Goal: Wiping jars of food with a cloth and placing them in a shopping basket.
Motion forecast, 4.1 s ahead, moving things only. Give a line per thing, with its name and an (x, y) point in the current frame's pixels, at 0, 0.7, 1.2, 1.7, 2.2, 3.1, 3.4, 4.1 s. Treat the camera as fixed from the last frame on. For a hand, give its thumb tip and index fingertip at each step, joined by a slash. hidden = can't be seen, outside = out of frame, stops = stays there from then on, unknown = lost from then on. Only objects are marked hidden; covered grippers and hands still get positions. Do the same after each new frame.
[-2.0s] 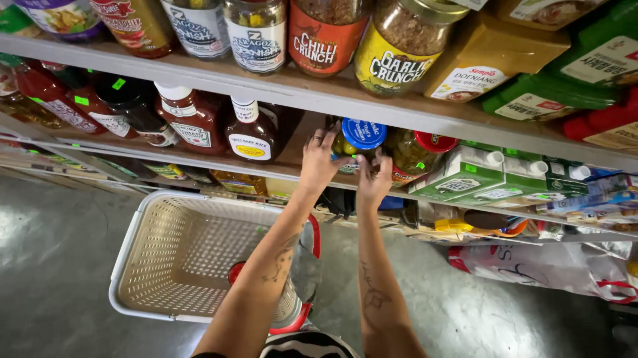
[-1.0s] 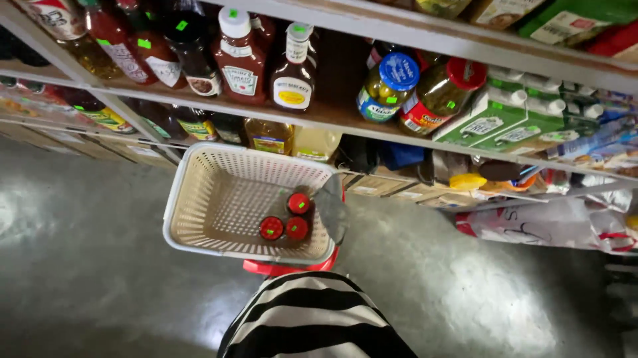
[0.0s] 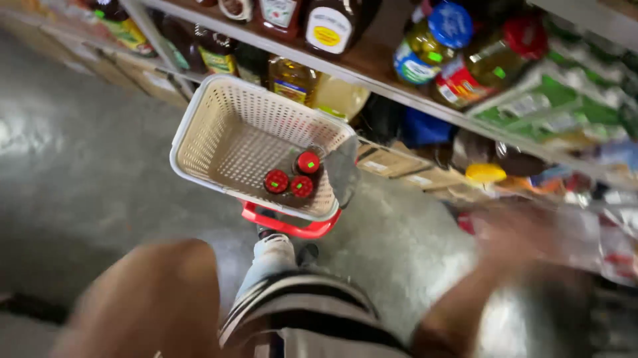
gray cloth: (342, 169) (318, 166) (300, 159) (303, 153) (307, 147) (379, 82) (375, 119) (338, 132)
dark jar with red lid: (307, 162) (307, 162) (294, 161) (290, 154) (294, 160) (358, 125) (342, 97) (331, 92)
left hand: (322, 176)/(337, 150) (286, 175)/(284, 174) (280, 189)/(275, 180) (279, 203)/(272, 181) (300, 189)/(293, 146) (363, 160)/(337, 90) (359, 130)/(335, 77) (334, 97)/(334, 84)
right hand: (442, 209)/(433, 198) (325, 161)/(331, 155) (293, 174)/(304, 152) (294, 169)/(300, 146) (294, 175)/(298, 144) (394, 80)/(385, 68) (361, 141)/(384, 90) (334, 118)/(343, 99)

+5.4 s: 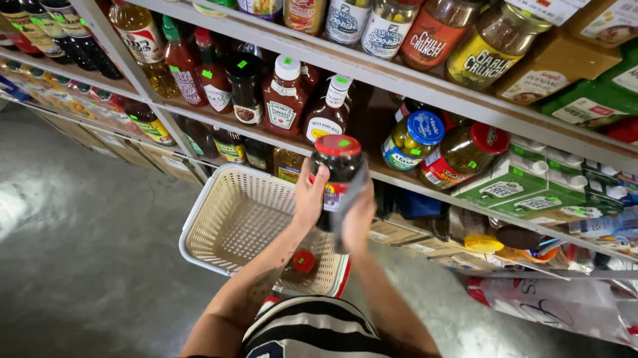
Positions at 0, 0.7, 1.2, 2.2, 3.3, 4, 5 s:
gray cloth: (350, 204) (361, 227) (376, 193) (359, 230) (357, 161) (372, 205) (369, 181)
dark jar with red lid: (335, 177) (358, 175) (348, 188) (345, 178) (332, 169) (349, 160) (342, 168)
left hand: (324, 167)/(324, 153) (348, 177)/(336, 141) (351, 192)/(332, 156) (340, 175)/(331, 150) (340, 170)/(329, 147) (354, 161)/(333, 135) (320, 156)/(345, 155)
right hand: (365, 184)/(366, 168) (383, 190)/(365, 173) (390, 157)/(369, 150) (379, 179)/(358, 165) (361, 165)/(371, 140) (380, 200)/(380, 178) (372, 180)/(383, 164)

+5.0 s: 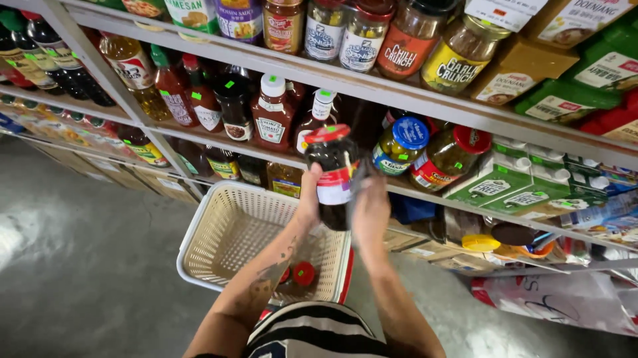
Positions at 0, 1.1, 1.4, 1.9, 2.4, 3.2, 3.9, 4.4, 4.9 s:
gray cloth: (358, 187) (353, 235) (372, 205) (350, 187) (352, 209) (365, 196) (350, 205) (359, 187) (359, 186)
dark jar with red lid: (332, 177) (345, 187) (341, 183) (343, 202) (345, 185) (330, 175) (314, 173) (335, 191) (336, 190)
left hand: (310, 167)/(334, 164) (316, 189)/(325, 156) (343, 197)/(329, 155) (354, 228)/(334, 169) (348, 212)/(330, 161) (336, 191)/(312, 153) (285, 173)/(310, 160) (328, 186)/(323, 163) (334, 181)/(327, 160)
right hand: (361, 186)/(371, 170) (377, 197)/(362, 182) (394, 184)/(389, 175) (348, 165)/(349, 161) (356, 202)/(377, 177) (371, 190)/(360, 177) (377, 176)/(362, 166) (362, 163)/(360, 157) (366, 168)/(354, 167)

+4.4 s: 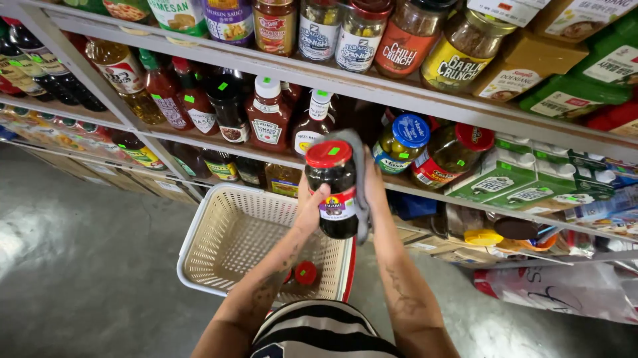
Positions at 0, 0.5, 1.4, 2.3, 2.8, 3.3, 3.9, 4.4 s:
gray cloth: (359, 184) (359, 183) (354, 228) (359, 167) (365, 206) (365, 161) (352, 177) (368, 209)
dark jar with red lid: (334, 189) (335, 188) (354, 172) (333, 182) (346, 167) (335, 158) (330, 186) (349, 168)
left hand: (327, 185)/(321, 160) (332, 179)/(325, 157) (350, 179)/(335, 146) (335, 179)/(322, 152) (354, 198)/(323, 137) (339, 177)/(320, 152) (334, 178)/(322, 153) (346, 182)/(325, 143)
right hand: (362, 159)/(359, 153) (366, 164)/(353, 163) (384, 183)/(362, 168) (360, 168)/(361, 153) (384, 182)/(369, 170) (331, 182)/(351, 165) (355, 171)/(367, 146) (378, 194)/(371, 170)

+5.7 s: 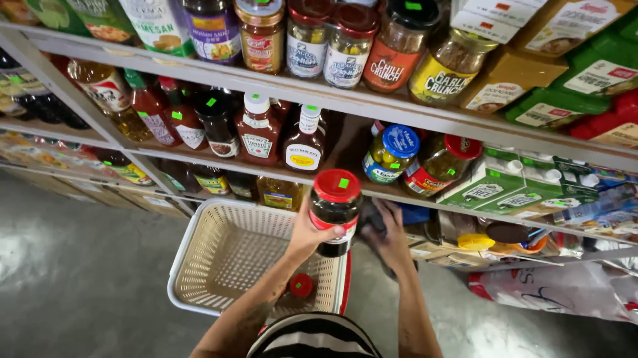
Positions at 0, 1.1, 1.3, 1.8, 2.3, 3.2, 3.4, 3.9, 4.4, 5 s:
gray cloth: (373, 225) (349, 206) (346, 205) (345, 206) (344, 203) (343, 202) (342, 200) (342, 201) (339, 202) (345, 202)
dark jar with red lid: (334, 211) (348, 148) (347, 146) (345, 147) (345, 140) (345, 134) (346, 135) (344, 137) (341, 141) (344, 121)
left hand: (342, 229)/(322, 185) (355, 180)/(324, 162) (349, 174)/(327, 161) (346, 175)/(325, 164) (345, 167)/(335, 160) (343, 148)/(334, 141) (345, 152)/(335, 142) (347, 152)/(335, 142) (348, 154)/(329, 140) (352, 171)/(348, 152)
right hand: (365, 230)/(377, 199) (331, 169)/(364, 155) (344, 167)/(361, 156) (347, 170)/(355, 170) (340, 174)/(353, 155) (335, 164)/(354, 146) (339, 163)/(353, 151) (335, 166)/(357, 148) (335, 169)/(349, 159) (329, 184)/(335, 175)

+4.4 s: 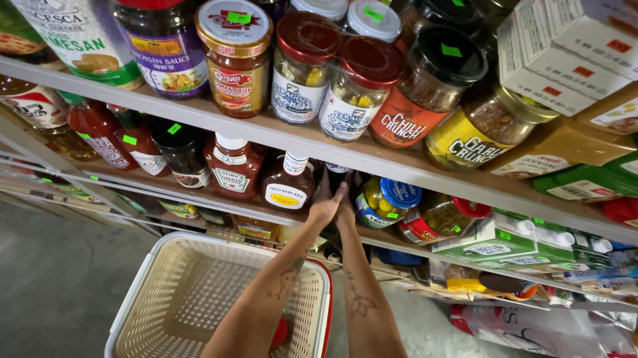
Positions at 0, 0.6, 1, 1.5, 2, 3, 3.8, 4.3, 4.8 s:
gray cloth: (331, 231) (338, 235) (284, 283) (257, 286) (258, 278) (352, 290) (343, 294) (334, 289) (334, 285)
dark jar with red lid: (338, 170) (345, 152) stops
dark jar with red lid: (262, 321) (262, 321) (262, 321) (256, 308) (258, 300) (301, 253) (328, 249) (325, 243) (318, 248)
left hand: (345, 185)/(323, 166) (349, 209)/(346, 186) (281, 259)/(283, 254) (248, 288)/(249, 282) (240, 293)/(235, 291) (310, 279)/(289, 237) (335, 272)/(315, 231) (333, 267)/(313, 229) (315, 257)/(304, 223)
right hand: (328, 195)/(344, 183) (321, 214)/(328, 203) (283, 264)/(288, 258) (252, 312)/(246, 288) (254, 308)/(249, 280) (403, 292)/(394, 247) (382, 235)/(376, 222) (362, 266)/(358, 238) (362, 249)/(358, 232)

